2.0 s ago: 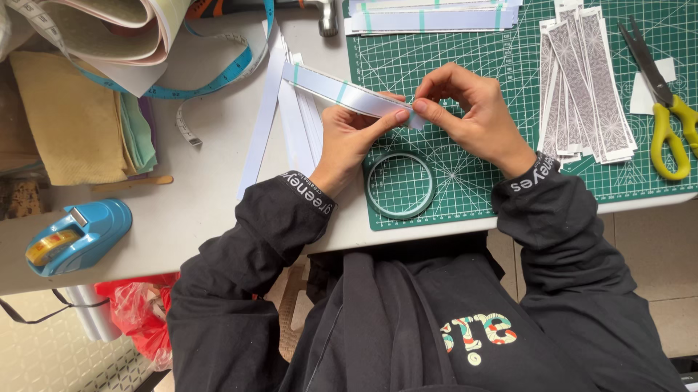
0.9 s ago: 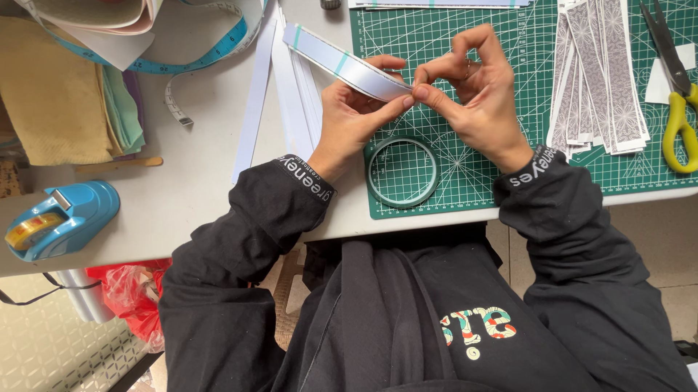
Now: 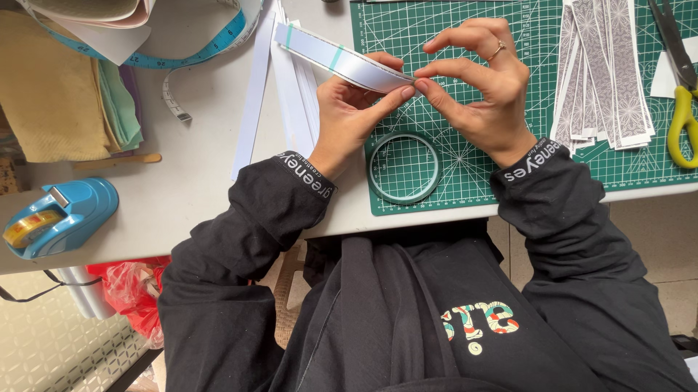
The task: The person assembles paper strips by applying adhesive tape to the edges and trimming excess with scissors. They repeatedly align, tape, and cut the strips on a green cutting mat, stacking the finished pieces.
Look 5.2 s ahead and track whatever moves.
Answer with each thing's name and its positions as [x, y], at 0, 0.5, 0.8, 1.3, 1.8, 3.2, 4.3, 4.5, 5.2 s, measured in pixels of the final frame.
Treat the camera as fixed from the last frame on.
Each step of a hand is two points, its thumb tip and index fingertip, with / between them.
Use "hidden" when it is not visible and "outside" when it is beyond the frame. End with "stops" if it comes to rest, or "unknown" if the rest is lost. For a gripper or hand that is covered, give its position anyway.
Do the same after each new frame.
lavender strip with green tape bands: [345, 61] [358, 56] [357, 56] [370, 52] [390, 98] [398, 80] [396, 90] [407, 67] [393, 34]
left hand: [405, 96]/[399, 63] [409, 100]/[412, 86] [405, 100]/[408, 86] [406, 105]/[396, 66] [389, 104]/[381, 78] [395, 91]/[406, 63] [404, 97]/[406, 51] [387, 89]/[400, 59] [338, 44]/[343, 24]
right hand: [418, 82]/[425, 78] [418, 83]/[428, 83] [441, 73]/[431, 73] [435, 79]/[443, 75] [429, 113]/[431, 54] [427, 73]/[427, 67] [432, 64]/[441, 66] [475, 20]/[478, 24] [483, 22]/[483, 19]

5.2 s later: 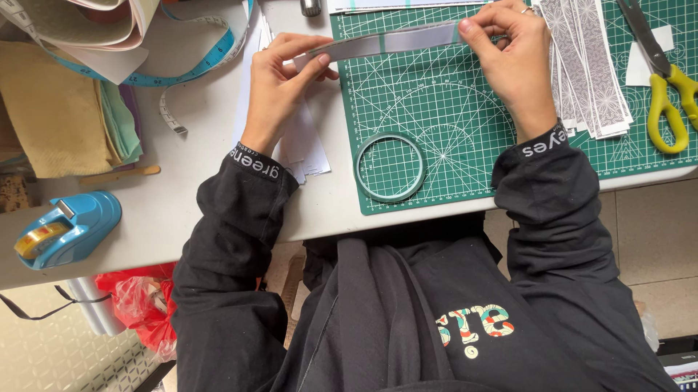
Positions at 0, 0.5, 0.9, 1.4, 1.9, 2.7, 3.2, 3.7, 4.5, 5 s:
lavender strip with green tape bands: [380, 44] [378, 64] [367, 79] [369, 79] stops
left hand: [327, 57]/[331, 37] [367, 90]/[376, 49] [392, 113]/[399, 82] [402, 124]/[414, 85] [416, 128]/[426, 81] [420, 132]/[428, 84] [422, 126]/[431, 80] [413, 126]/[428, 85] [380, 101]/[400, 83] [386, 109]/[422, 87]
right hand: [465, 27]/[465, 25] [453, 45]/[457, 43] [450, 66]/[455, 58] [444, 85]/[454, 72] [449, 87]/[456, 68] [449, 79]/[455, 72] [449, 77]/[452, 68] [452, 73]/[453, 70] [450, 79]/[455, 67] [450, 74]/[447, 69]

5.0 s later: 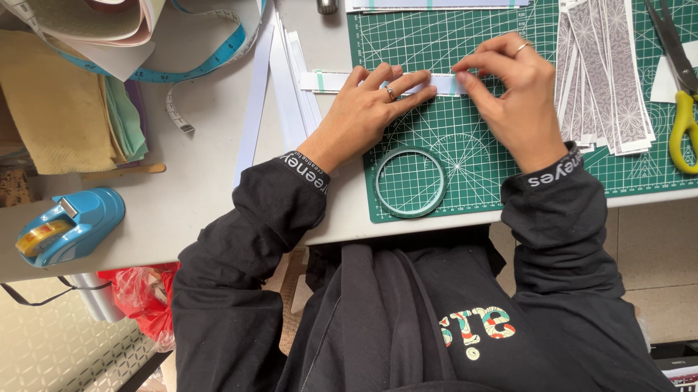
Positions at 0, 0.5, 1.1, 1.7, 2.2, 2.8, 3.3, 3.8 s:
right hand: [465, 76]/[462, 71] [460, 77]/[471, 52] [466, 85]/[477, 34] [456, 87]/[478, 26] [455, 92]/[470, 42] [460, 94]/[478, 46] [453, 92]/[467, 47] [463, 76]/[482, 32]

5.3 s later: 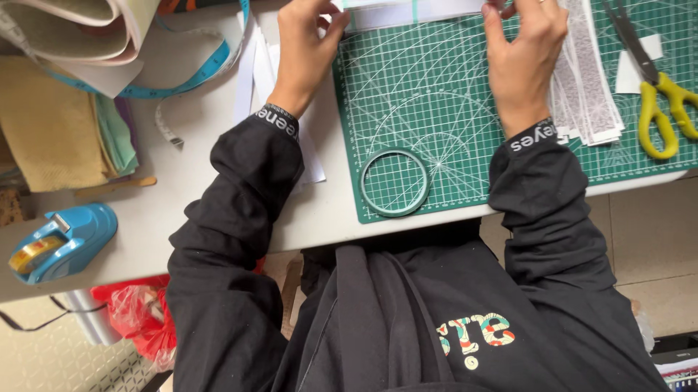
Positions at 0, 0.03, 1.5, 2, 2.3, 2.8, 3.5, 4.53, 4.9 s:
gray patterned paper strip: hidden hidden [567, 60] [568, 86] [522, 77] [429, 108] [415, 114] [423, 115] [422, 114]
plain lavender strip: hidden hidden hidden hidden hidden hidden hidden [246, 97] [280, 79]
left hand: [346, 11]/[338, 2] [346, 16]/outside [328, 70]/[337, 37] [339, 77]/[353, 53] [341, 85]/[358, 66] [372, 118]/[374, 111] [248, 48]/[230, 69] [246, 100]/[239, 91] [284, 81]/[285, 56]
right hand: [489, 13]/[497, 6] [487, 14]/[496, 5] [578, 112]/[579, 100] [584, 115]/[593, 113] [551, 112]/[553, 103] [447, 119]/[440, 100] [441, 385]/outside [473, 118]/[464, 106] [468, 114]/[461, 103]

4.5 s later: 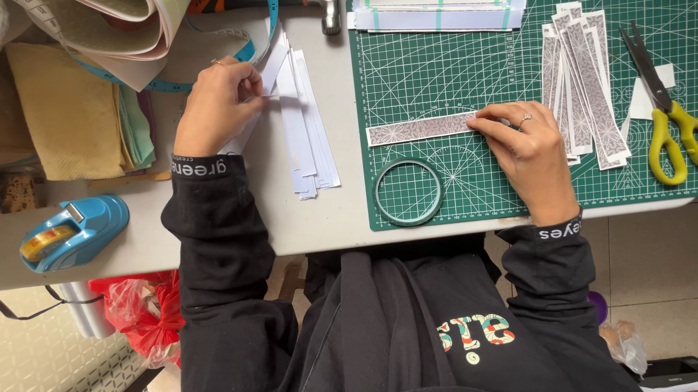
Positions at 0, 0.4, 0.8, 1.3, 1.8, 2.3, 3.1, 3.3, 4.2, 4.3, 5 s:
plain lavender strip: [260, 98] [298, 84] [373, 127] [378, 128] [434, 111] [430, 128] [433, 120] stops
left hand: [260, 101]/[254, 91] [302, 85]/[305, 61] [410, 127]/[419, 108] [413, 128]/[421, 111] [391, 120]/[399, 103] [371, 142]/[372, 115] [372, 137]/[378, 127] [372, 136]/[376, 126] [360, 128]/[370, 123] stops
right hand: [484, 133]/[476, 121] [480, 129]/[473, 117] [474, 126]/[471, 112] [493, 114]/[496, 68] [508, 90]/[510, 81] [492, 117]/[500, 115] [489, 126]/[497, 118] [491, 125]/[496, 117] [498, 119]/[496, 118] stops

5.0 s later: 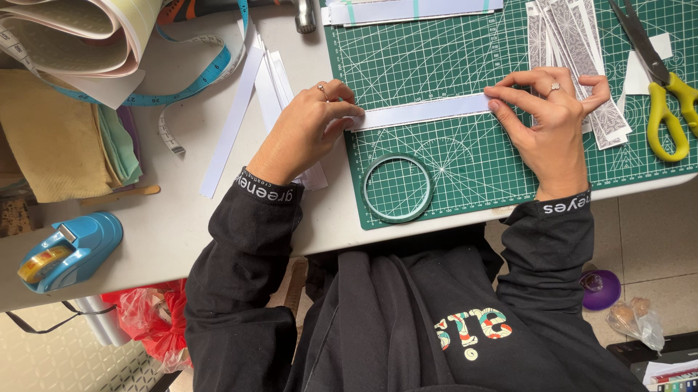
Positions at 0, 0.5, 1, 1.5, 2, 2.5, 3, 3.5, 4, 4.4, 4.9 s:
green tape roll: [397, 188] [397, 188] [397, 188] [397, 179] [432, 157] [428, 165] [434, 158] [450, 170] [447, 168] [441, 170] [451, 196]
left hand: [350, 123]/[359, 118] [335, 121]/[358, 113] [359, 134]/[363, 125] [383, 156]/[374, 150] [409, 152]/[416, 137] [426, 178]/[435, 155] [413, 159]/[425, 141] [416, 172]/[430, 156] [414, 167]/[423, 154] [416, 169]/[429, 156] [423, 170]/[443, 141]
right hand: [490, 105]/[490, 102] [494, 102]/[491, 102] [511, 90]/[506, 85] [425, 175]/[433, 154] [458, 172]/[474, 148] [456, 167]/[460, 156] [454, 171]/[465, 148] [463, 184]/[466, 156] [452, 183]/[464, 157] [461, 184]/[474, 167] [527, 175]/[528, 176]

